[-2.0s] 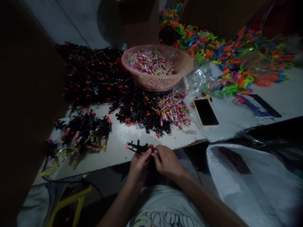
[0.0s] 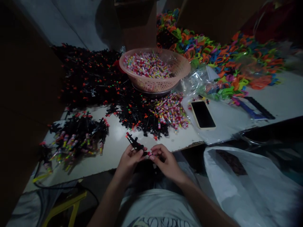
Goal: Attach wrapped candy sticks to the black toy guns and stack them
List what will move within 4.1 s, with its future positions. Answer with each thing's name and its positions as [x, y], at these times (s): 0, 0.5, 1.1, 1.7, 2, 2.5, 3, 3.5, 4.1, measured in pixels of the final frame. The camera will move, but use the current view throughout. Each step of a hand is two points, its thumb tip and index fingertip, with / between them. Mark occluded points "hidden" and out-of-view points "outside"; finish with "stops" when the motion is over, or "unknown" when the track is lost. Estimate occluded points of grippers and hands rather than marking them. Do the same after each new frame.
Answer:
black toy gun with orange tips: [136, 145] [136, 146] [135, 151] [101, 134] [82, 125] hidden hidden hidden hidden
black toy gun with orange tips: hidden hidden hidden hidden hidden [139, 125] [148, 143] [149, 147] [141, 144]
wrapped candy stick: hidden hidden hidden hidden [175, 132] [171, 136] [156, 146] [160, 148] [158, 149]
left hand: [143, 150]/[141, 146] [149, 153]/[142, 147] [149, 154]/[147, 150] [109, 137]/[105, 134] [91, 130]/[79, 123] [137, 127]/[141, 119] [143, 140]/[140, 141] [153, 149]/[150, 142] [151, 149]/[143, 139]
right hand: [151, 156]/[152, 152] [155, 155]/[156, 155] [152, 158]/[150, 153] [171, 134]/[171, 128] [175, 134]/[173, 127] [171, 139]/[172, 139] [152, 152]/[151, 143] [156, 154]/[152, 143] [158, 152]/[157, 149]

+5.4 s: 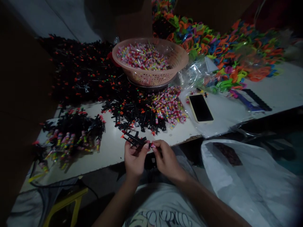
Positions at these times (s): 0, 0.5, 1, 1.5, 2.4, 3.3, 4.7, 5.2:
black toy gun with orange tips: [136, 141] [139, 140] [103, 127] hidden hidden hidden hidden hidden
wrapped candy stick: [153, 146] [155, 146] [114, 142] hidden hidden hidden hidden hidden
black toy gun with orange tips: hidden hidden hidden [124, 124] [143, 143] [137, 142] [133, 147] [134, 147]
wrapped candy stick: hidden hidden hidden [175, 127] [155, 146] [154, 147] [152, 153] [153, 152]
left hand: [149, 144]/[139, 140] [149, 143]/[147, 141] [115, 132]/[112, 130] [118, 129]/[123, 119] [148, 147]/[149, 144] [148, 148]/[141, 142] [144, 153]/[137, 146] [145, 154]/[138, 146]
right hand: [155, 149]/[152, 148] [151, 148]/[155, 148] [167, 131]/[168, 124] [172, 131]/[173, 125] [152, 149]/[150, 144] [156, 150]/[155, 151] [154, 156]/[153, 155] [155, 156]/[155, 156]

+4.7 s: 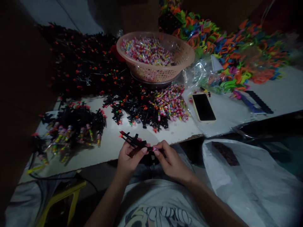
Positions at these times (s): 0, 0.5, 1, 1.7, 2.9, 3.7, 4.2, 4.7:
black toy gun with orange tips: [135, 142] [136, 142] [139, 143] [122, 129] hidden hidden hidden hidden
wrapped candy stick: [154, 149] [155, 148] [154, 147] [138, 140] hidden hidden hidden hidden
black toy gun with orange tips: hidden hidden hidden hidden [131, 134] [132, 139] [136, 140] [135, 144]
wrapped candy stick: hidden hidden hidden hidden [156, 141] [154, 144] [157, 145] [156, 148]
left hand: [146, 148]/[139, 141] [148, 150]/[140, 142] [149, 147]/[142, 141] [132, 134]/[128, 130] [126, 134]/[125, 127] [143, 145]/[139, 140] [148, 145]/[143, 140] [149, 149]/[144, 145]
right hand: [156, 152]/[155, 151] [158, 152]/[157, 152] [153, 151]/[152, 148] [159, 135]/[158, 132] [155, 144]/[151, 140] [154, 147]/[152, 142] [156, 147]/[157, 145] [155, 150]/[155, 151]

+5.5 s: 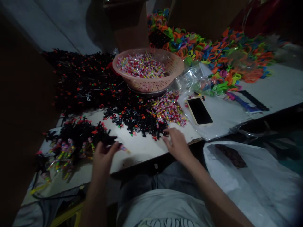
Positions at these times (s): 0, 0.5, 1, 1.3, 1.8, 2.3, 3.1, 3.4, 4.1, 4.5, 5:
black toy gun with green and orange tips: hidden hidden hidden [132, 128] [136, 143] [144, 149] [132, 157] [132, 159] [131, 162] [129, 165] [133, 162]
wrapped candy stick: hidden hidden [165, 140] [159, 140] [160, 141] [160, 146] [155, 155] [156, 155] [155, 160] [155, 161] [152, 161]
left hand: [119, 143]/[114, 140] [115, 127]/[109, 118] [128, 119]/[125, 116] [133, 128]/[132, 123] [132, 142]/[127, 135] [140, 152]/[137, 145] [146, 155]/[144, 153] [147, 158]/[146, 156] [147, 161]/[144, 160] [147, 162]/[143, 162] [147, 160]/[146, 158]
right hand: [163, 138]/[163, 132] [169, 137]/[166, 135] [164, 142]/[163, 140] [159, 144]/[159, 141] [161, 143]/[159, 141] [155, 150]/[155, 139] [155, 157]/[153, 154] [156, 158]/[155, 155] [154, 163]/[156, 163] [155, 164]/[157, 166] [152, 165]/[148, 166]

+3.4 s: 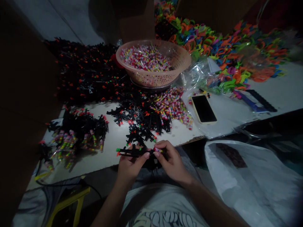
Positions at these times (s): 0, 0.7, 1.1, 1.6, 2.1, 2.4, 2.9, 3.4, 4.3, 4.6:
black toy gun with green and orange tips: [133, 153] [132, 156] [130, 158] [134, 155] [123, 144] hidden hidden hidden hidden hidden
wrapped candy stick: [158, 150] [157, 155] [156, 156] [153, 155] [142, 149] hidden hidden hidden hidden hidden
black toy gun with green and orange tips: hidden hidden hidden hidden hidden hidden [131, 136] [123, 134] [124, 137] [128, 144]
wrapped candy stick: hidden hidden hidden hidden hidden hidden [177, 124] [156, 140] [148, 136] [153, 140]
left hand: [148, 152]/[147, 151] [148, 156]/[145, 154] [148, 157]/[144, 156] [148, 155]/[147, 152] [139, 144]/[141, 144] unknown
right hand: [157, 152]/[156, 150] [155, 158]/[157, 157] [156, 159]/[158, 160] [153, 160]/[148, 161] [151, 151]/[150, 137] [176, 123]/[176, 119] [175, 126]/[175, 122] [153, 142]/[152, 135] [146, 140]/[146, 125] [147, 141]/[143, 140]

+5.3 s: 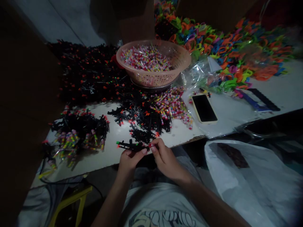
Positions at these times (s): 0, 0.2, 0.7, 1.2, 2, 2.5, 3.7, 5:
black toy gun with orange tips: hidden hidden hidden hidden hidden [120, 117] [131, 141] [129, 147]
left hand: [146, 149]/[144, 144] [146, 149]/[144, 145] [147, 150]/[145, 146] [142, 144]/[146, 143] [112, 121]/[112, 114] [119, 118]/[121, 116] [144, 145]/[141, 140] [145, 151]/[139, 145]
right hand: [154, 147]/[151, 146] [154, 148]/[150, 147] [153, 152]/[148, 151] [148, 150]/[146, 151] [178, 127]/[178, 120] [178, 125]/[180, 123] [155, 148]/[153, 147] [156, 155]/[153, 152]

